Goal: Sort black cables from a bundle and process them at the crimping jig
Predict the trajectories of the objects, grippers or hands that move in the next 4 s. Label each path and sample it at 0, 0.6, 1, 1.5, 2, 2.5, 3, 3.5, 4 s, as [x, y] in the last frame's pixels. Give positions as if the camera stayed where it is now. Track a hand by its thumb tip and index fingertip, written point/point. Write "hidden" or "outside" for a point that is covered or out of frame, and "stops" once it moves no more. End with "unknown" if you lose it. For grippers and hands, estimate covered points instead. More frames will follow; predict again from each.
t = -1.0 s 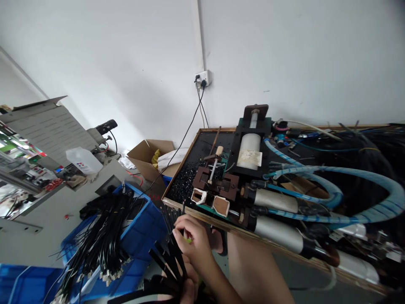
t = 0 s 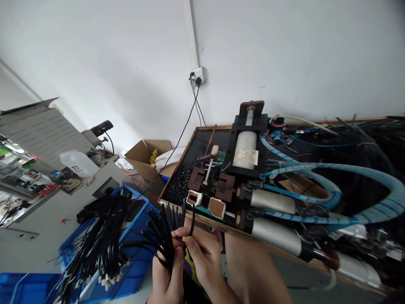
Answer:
bundle of black cables: [166, 247] [166, 248] [162, 257] [157, 249] [168, 231] [172, 227] stops
left hand: [179, 249]/[183, 238] [179, 243]/[185, 251] [180, 251]/[186, 260] [172, 238]/[175, 240] [178, 222]/[184, 227] [185, 219]/[191, 227] stops
right hand: [187, 235]/[174, 233] [198, 232]/[189, 232] [213, 234]/[207, 219] [188, 238]/[178, 243] [195, 220]/[187, 226] [199, 217]/[194, 223] [195, 213]/[192, 226] stops

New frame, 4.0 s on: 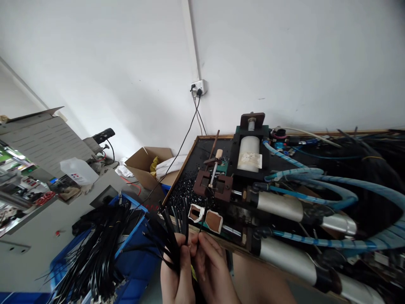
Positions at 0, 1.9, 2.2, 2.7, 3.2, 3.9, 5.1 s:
bundle of black cables: [171, 247] hidden [161, 260] [176, 253] [172, 253] [168, 283] [163, 299]
right hand: [198, 234]/[194, 242] [188, 266]/[176, 273] [196, 239]/[190, 251] [205, 231]/[201, 245] [201, 230]/[196, 235] [190, 235]/[186, 248] [181, 247]/[175, 261]

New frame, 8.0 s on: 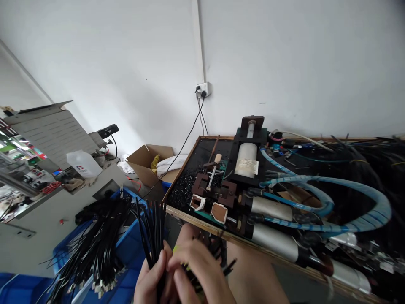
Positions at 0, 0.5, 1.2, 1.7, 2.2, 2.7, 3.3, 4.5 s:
bundle of black cables: [156, 249] [157, 228] [178, 235] [175, 230] [178, 229] [180, 227] [182, 229] [198, 233]
left hand: [163, 249]/[168, 267] [168, 222]/[173, 235] [190, 232]/[186, 230] [188, 222]/[183, 221] [189, 221]/[187, 229] [186, 220]/[188, 223] [190, 225]/[192, 230] [206, 231]/[213, 231]
right hand: [170, 277]/[164, 268] [178, 236]/[172, 267] [189, 248]/[178, 251] [188, 236]/[180, 239] [198, 229]/[191, 233] [197, 221]/[193, 231] [200, 228]/[199, 217] unknown

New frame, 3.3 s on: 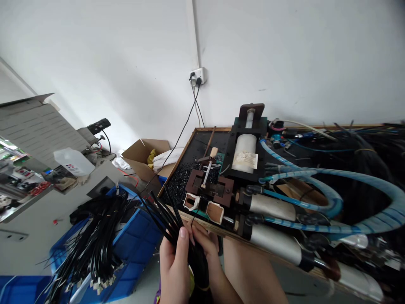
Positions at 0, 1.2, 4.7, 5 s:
bundle of black cables: [175, 231] [191, 237] hidden [151, 247]
left hand: [183, 227]/[186, 232] [200, 235]/[208, 235] unknown

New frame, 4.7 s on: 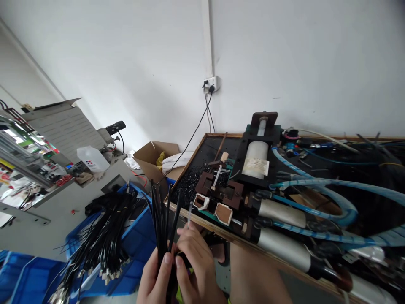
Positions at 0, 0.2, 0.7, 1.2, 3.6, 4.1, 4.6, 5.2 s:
bundle of black cables: hidden [162, 240] [169, 233] [175, 234] hidden hidden [150, 247] [183, 230]
right hand: [178, 257]/[170, 254] [173, 252]/[171, 256] [181, 233]/[178, 249] [188, 231]/[183, 245] [203, 228]/[197, 244] [184, 240]/[185, 258] [180, 252]/[167, 249] [200, 227]/[190, 228]

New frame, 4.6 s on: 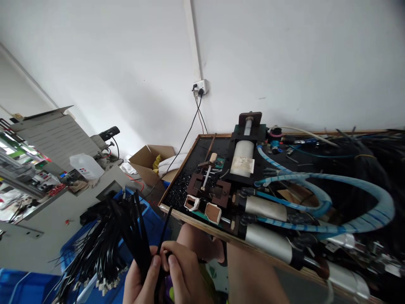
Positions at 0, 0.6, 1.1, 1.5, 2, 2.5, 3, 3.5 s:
bundle of black cables: [142, 252] [175, 232] [179, 237] [183, 248] [185, 252] [188, 249] stops
left hand: [158, 253]/[159, 251] [189, 234]/[188, 231] [192, 236]/[187, 231] [195, 244]/[187, 234] [196, 249]/[188, 237] [197, 245]/[190, 235] stops
right hand: [171, 254]/[158, 252] [191, 228]/[182, 229] [194, 233]/[188, 227] [199, 231]/[193, 235] [202, 225]/[192, 245] [204, 238]/[204, 223] [204, 239]/[200, 224] [205, 243]/[202, 234]

